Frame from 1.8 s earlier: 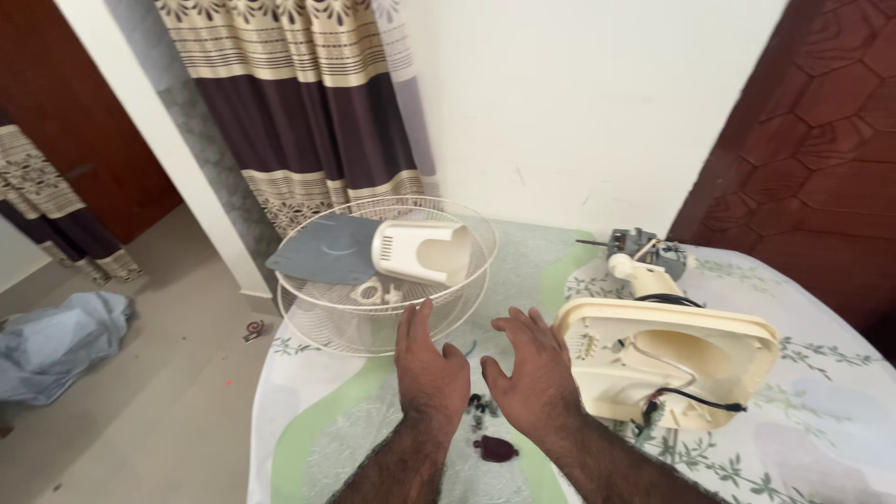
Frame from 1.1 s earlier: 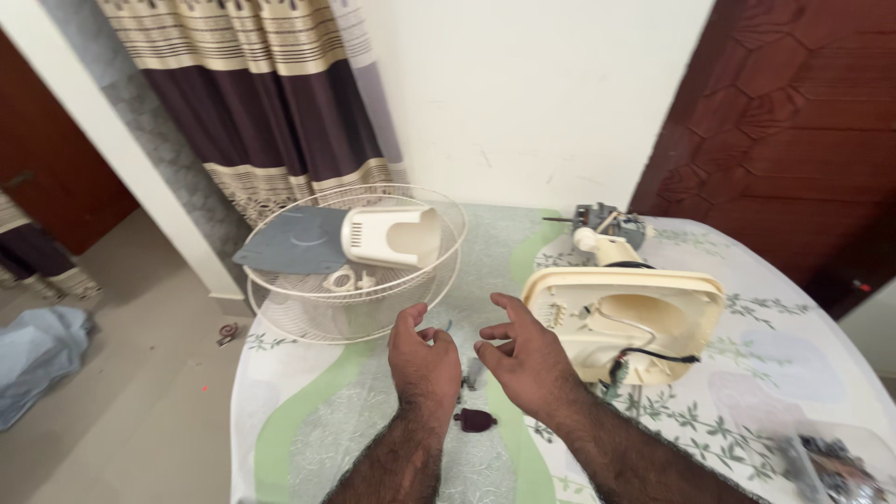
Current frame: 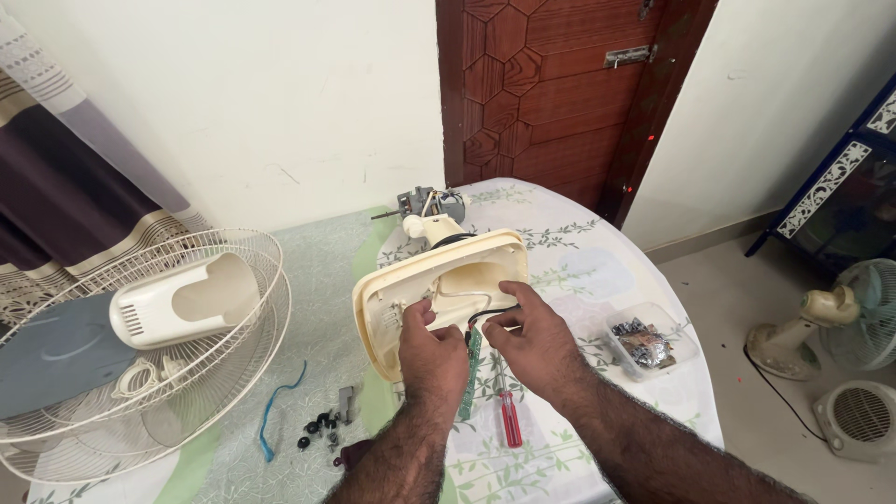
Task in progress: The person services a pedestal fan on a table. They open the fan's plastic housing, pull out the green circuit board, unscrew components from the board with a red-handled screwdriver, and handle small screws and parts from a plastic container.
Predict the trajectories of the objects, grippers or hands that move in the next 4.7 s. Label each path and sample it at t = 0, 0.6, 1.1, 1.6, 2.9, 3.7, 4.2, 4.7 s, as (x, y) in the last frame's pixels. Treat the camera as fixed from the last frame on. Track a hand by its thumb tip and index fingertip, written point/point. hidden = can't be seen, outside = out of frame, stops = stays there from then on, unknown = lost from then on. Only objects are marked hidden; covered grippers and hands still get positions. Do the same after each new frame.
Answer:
left hand: (449, 329)/(428, 304) (416, 345)/(393, 324) (398, 417)/(371, 401) (390, 469)/(386, 460) (425, 446)/(423, 449) (433, 393)/(435, 390) (400, 429)/(398, 423) (360, 310)/(337, 303)
right hand: (488, 329)/(504, 287) (452, 345)/(465, 310) (473, 404)/(481, 395) (488, 441)/(500, 436) (514, 420)/(528, 420) (511, 424)/(528, 429) (513, 422)/(524, 424) (475, 306)/(471, 294)

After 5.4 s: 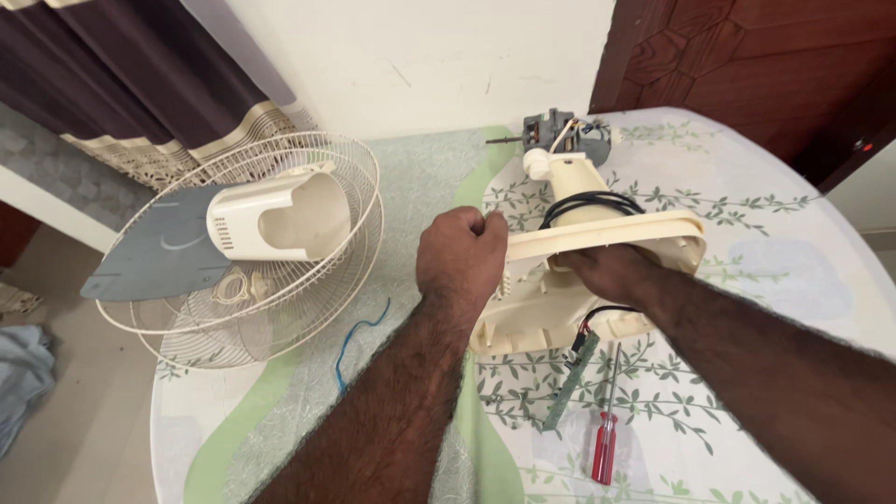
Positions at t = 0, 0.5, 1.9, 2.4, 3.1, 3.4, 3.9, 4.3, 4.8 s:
cream fan base with motor: (581, 255) (587, 254) (577, 270) (570, 250) (554, 158) (549, 143) (545, 152) (552, 183) (567, 242)
green circuit board: (571, 381) (571, 381) (562, 371) (562, 353) (566, 273) (560, 260) (556, 267) (555, 296) (559, 327)
left hand: (497, 220)/(489, 247) (496, 223)/(488, 253) (551, 266)/(524, 250) (534, 223)/(513, 209) (510, 64)/(481, 68) (506, 42)/(476, 47) (501, 56)/(476, 63) (516, 101)/(490, 105) (537, 218)/(510, 206)
right hand: (560, 260)/(558, 255) (551, 261)/(550, 255) (682, 263)/(683, 268) (695, 220)/(689, 236) (685, 174)/(709, 149) (671, 165)/(704, 131) (660, 176)/(697, 145) (667, 211)/(690, 179) (652, 289)/(675, 247)

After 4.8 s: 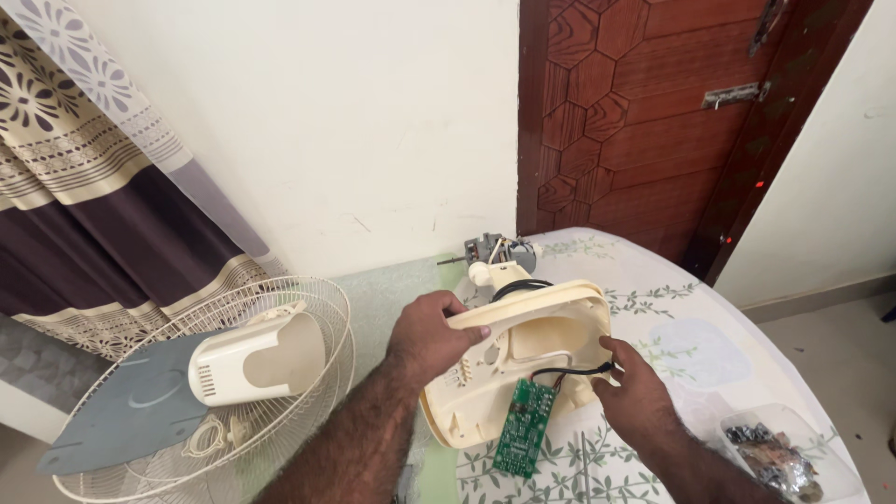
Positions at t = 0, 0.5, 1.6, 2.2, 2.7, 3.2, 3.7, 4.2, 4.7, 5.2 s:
cream fan base with motor: (515, 350) (529, 362) stops
green circuit board: (524, 428) (530, 432) (516, 458) stops
dark purple plastic cap: outside outside outside outside outside outside outside outside outside (479, 469)
left hand: (485, 335)/(463, 327) (501, 361)/(481, 347) (494, 498)/(462, 478) outside/(487, 501) outside/(486, 503) outside/(503, 483) outside outside outside (495, 483)/(488, 474)
right hand: (591, 380)/(600, 342) (600, 401)/(608, 359) outside/(568, 479) outside outside outside outside outside outside outside/(561, 473)

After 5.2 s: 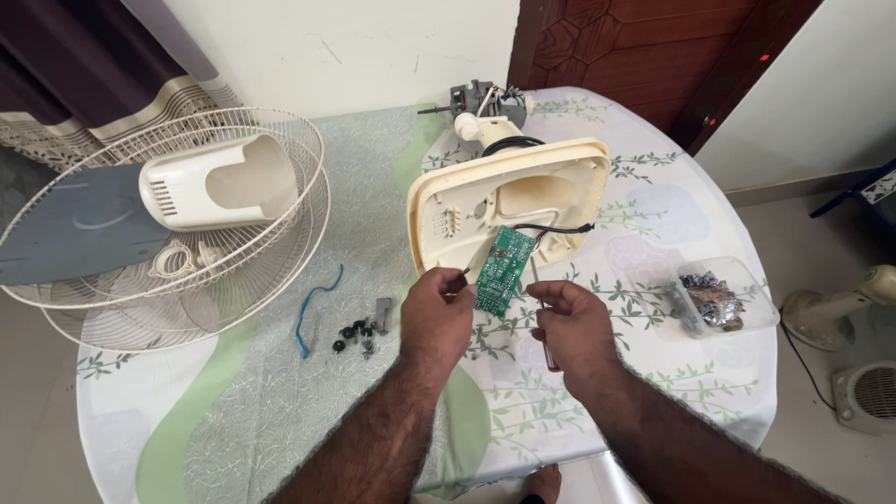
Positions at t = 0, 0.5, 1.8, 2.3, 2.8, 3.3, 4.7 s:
red-handled screwdriver: (546, 336) (541, 340) (515, 338) stops
dark purple plastic cap: (456, 281) (488, 263) (500, 229) (489, 206) (480, 202) (473, 201) (469, 202)
left hand: (472, 289)/(465, 284) (506, 270)/(498, 265) (462, 249)/(457, 249) (429, 231)/(387, 192) (426, 197)/(421, 179) (419, 195)/(421, 187) (414, 197)/(415, 187)
right hand: (540, 317)/(531, 291) (528, 353)/(538, 334) (504, 243)/(497, 244) (488, 221)/(486, 218) (467, 208)/(473, 208) (460, 211)/(469, 208) (454, 212)/(472, 201)

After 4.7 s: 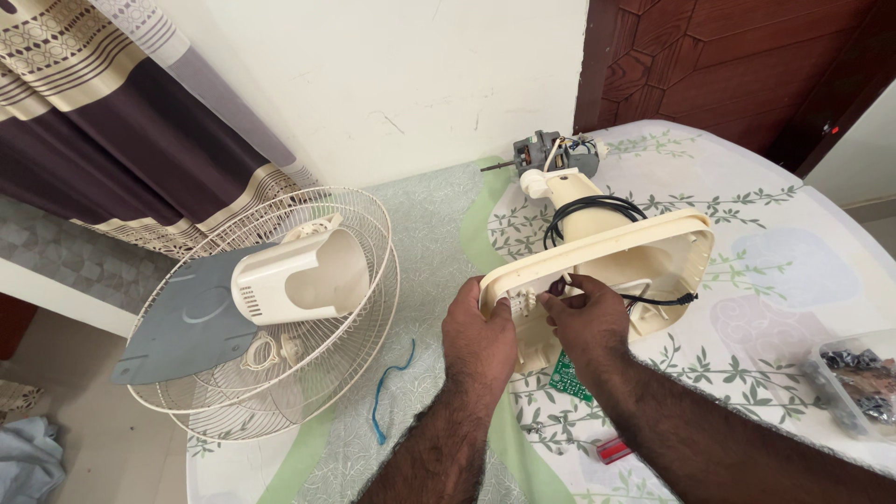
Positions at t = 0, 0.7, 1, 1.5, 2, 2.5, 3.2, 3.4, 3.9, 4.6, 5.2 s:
cream fan base with motor: (594, 269) (592, 269) (593, 269) (597, 273) (610, 291) stops
red-handled screwdriver: (616, 449) (616, 449) (616, 449) (616, 449) (616, 449) (656, 449) (650, 459) (651, 458) (656, 458) (666, 459) (559, 468)
small metal screw: hidden hidden hidden hidden hidden hidden hidden hidden (547, 442) (518, 416) (493, 394)
left hand: (501, 302)/(499, 286) (503, 301)/(502, 288) (501, 303)/(500, 288) (509, 311)/(485, 277) (495, 361)/(477, 323) (523, 428)/(501, 399) (503, 460)/(502, 449) (519, 441)/(525, 430) (551, 454)/(547, 442) (523, 427)/(520, 424) (489, 396)/(496, 393)
right hand: (541, 299)/(559, 281) (543, 303)/(562, 282) (546, 300)/(564, 281) (551, 323)/(570, 283) (594, 361)/(595, 347) (631, 438)/(634, 432) (617, 454)/(633, 446) (620, 458)/(634, 448) (618, 460)/(637, 447) (631, 450)/(645, 442) (577, 496)/(554, 436)

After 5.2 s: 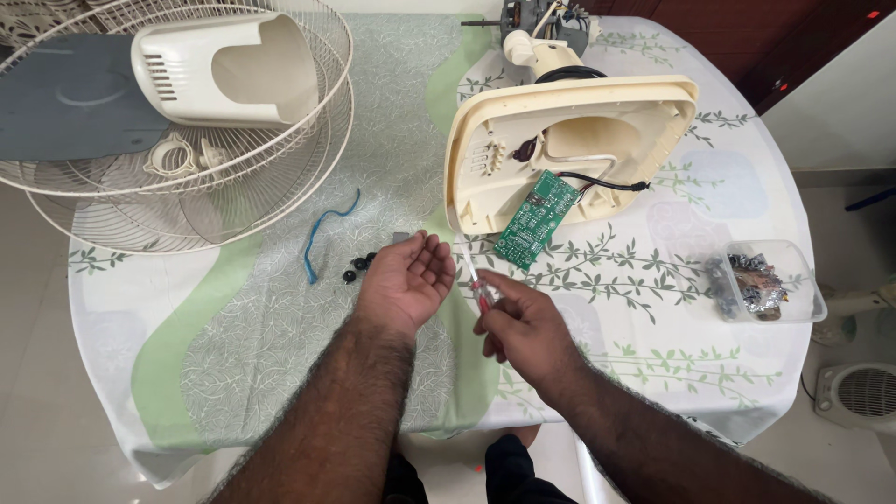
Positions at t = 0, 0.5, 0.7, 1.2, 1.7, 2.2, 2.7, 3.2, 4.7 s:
red-handled screwdriver: (479, 290) (467, 294) (471, 292) (482, 293) (528, 279) (563, 239) (552, 210) (550, 227) (544, 206)
small metal screw: (424, 237) (417, 227) (418, 225) (429, 225) (481, 209) (515, 187) (508, 159) (510, 159) hidden
left hand: (419, 237)/(426, 238) (410, 230)/(420, 230) (412, 228)/(420, 229) (424, 228)/(434, 227) (475, 211)/(480, 211) (508, 187)/(512, 186) (509, 177)/(506, 163) (512, 176)/(508, 163) (534, 217)/(537, 218)
right hand: (488, 321)/(476, 275) (484, 326)/(463, 288) (486, 325)/(465, 287) (497, 322)/(475, 290) (530, 301)/(514, 291) (553, 259)/(536, 257) (542, 228)/(527, 231) (549, 232)/(524, 234) (536, 240)/(539, 245)

